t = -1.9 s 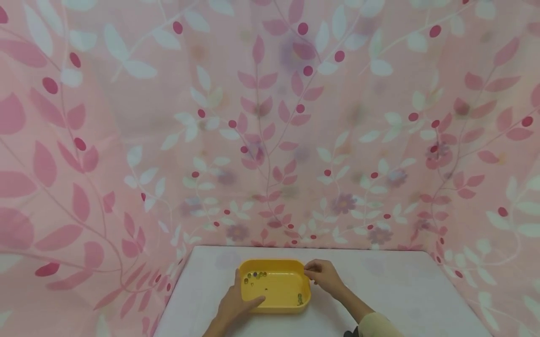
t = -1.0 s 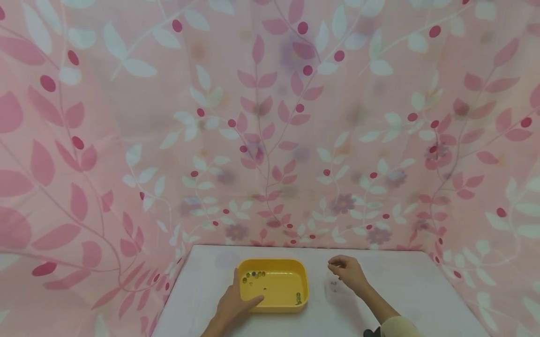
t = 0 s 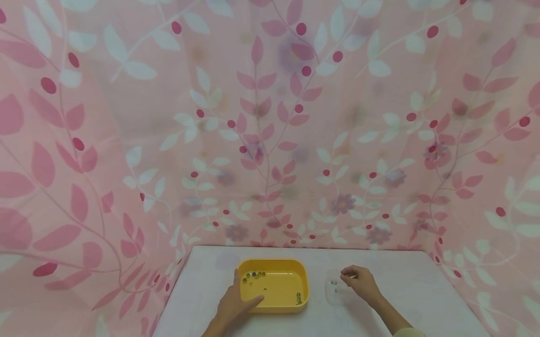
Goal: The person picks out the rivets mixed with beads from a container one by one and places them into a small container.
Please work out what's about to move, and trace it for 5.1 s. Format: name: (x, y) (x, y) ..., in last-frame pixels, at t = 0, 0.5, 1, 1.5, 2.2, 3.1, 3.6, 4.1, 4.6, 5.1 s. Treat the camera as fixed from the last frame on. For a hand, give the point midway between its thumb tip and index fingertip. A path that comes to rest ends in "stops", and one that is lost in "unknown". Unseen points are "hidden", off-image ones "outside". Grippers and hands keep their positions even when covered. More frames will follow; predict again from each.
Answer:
right hand: (340, 277) (341, 281) (340, 283) (339, 283) (338, 284) (340, 276) (346, 270) (352, 275) (350, 278) (347, 274)

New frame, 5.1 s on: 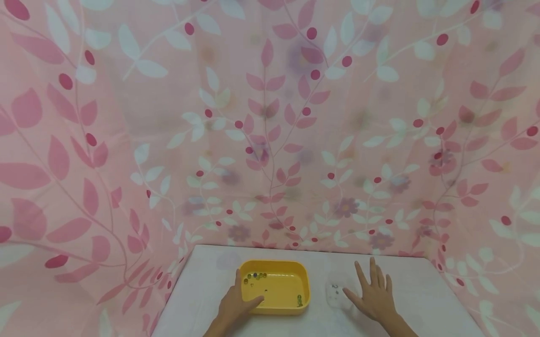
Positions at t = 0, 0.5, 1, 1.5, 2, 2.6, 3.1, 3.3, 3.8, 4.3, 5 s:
right hand: (349, 278) (340, 276) (327, 278) (320, 276) (312, 274) (298, 274) (287, 274) (284, 273) (276, 278) (271, 282) (267, 294)

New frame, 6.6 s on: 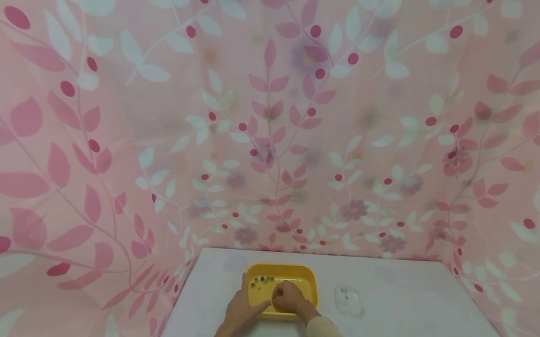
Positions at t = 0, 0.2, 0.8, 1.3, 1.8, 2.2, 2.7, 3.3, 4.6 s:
small metal rivet: (273, 298) (274, 298) (271, 304) (272, 299) (273, 300) (273, 300) (274, 299) (274, 288) (284, 278)
right hand: (272, 304) (273, 305) (277, 302) (270, 301) (272, 301) (273, 301) (273, 300) (272, 293) (283, 279)

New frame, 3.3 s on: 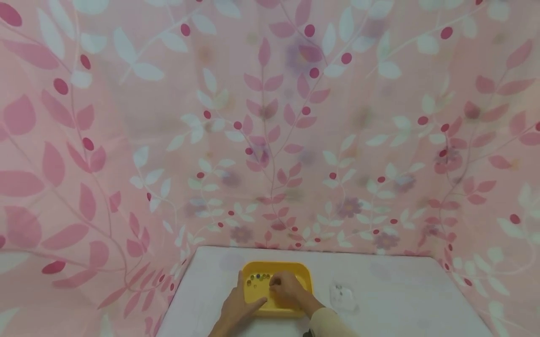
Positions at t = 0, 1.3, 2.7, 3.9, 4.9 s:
small metal rivet: (270, 286) (280, 275) (298, 276) (312, 274) (332, 275)
right hand: (268, 290) (279, 277) (295, 277) (311, 275) (331, 276)

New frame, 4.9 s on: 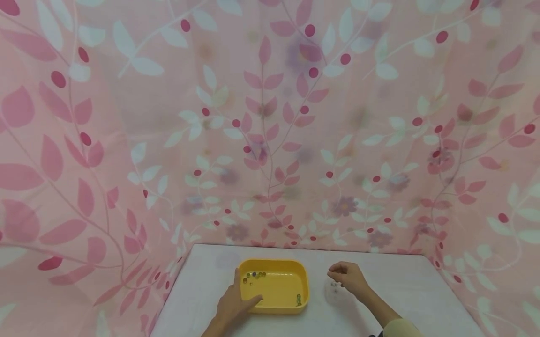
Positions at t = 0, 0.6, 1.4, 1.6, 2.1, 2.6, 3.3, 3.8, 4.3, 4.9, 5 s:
small metal rivet: (328, 272) (336, 277) (338, 283) (337, 283) (338, 285) stops
right hand: (327, 273) (336, 279) (338, 286) (338, 286) (338, 288) (338, 288) (338, 289) (337, 289) (337, 289) (339, 289) (340, 286)

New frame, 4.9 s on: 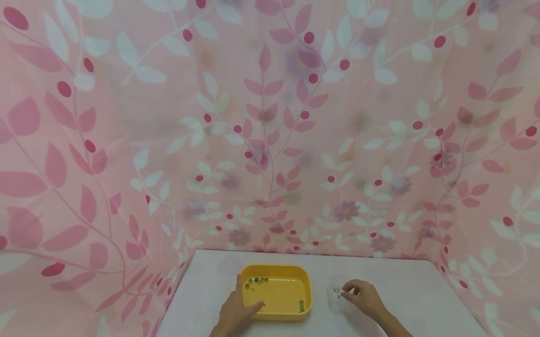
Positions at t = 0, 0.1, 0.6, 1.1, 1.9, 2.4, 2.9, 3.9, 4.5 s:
right hand: (342, 294) (343, 291) (344, 276) (336, 277) (318, 281) (310, 279) (306, 278) (296, 280) (286, 281)

